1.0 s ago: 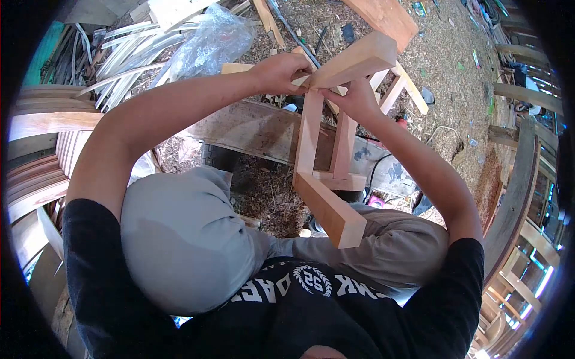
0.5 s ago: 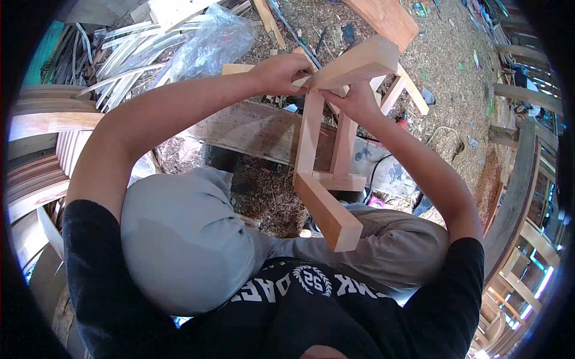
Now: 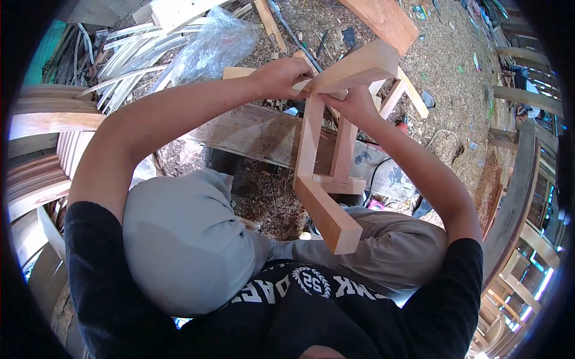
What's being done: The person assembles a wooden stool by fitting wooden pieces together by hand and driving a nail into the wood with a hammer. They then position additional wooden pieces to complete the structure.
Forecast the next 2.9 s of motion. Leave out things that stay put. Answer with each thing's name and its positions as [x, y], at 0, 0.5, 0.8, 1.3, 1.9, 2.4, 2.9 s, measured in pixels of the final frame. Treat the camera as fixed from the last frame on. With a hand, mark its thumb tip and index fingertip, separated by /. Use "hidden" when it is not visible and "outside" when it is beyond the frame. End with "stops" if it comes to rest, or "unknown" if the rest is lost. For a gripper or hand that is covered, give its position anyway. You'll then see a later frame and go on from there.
left hand: [306, 95]/[311, 78] [306, 95]/[309, 78] [305, 95]/[308, 77] [305, 94]/[308, 78] [295, 85]/[294, 95] [309, 76]/[315, 88] [325, 83]/[326, 89]

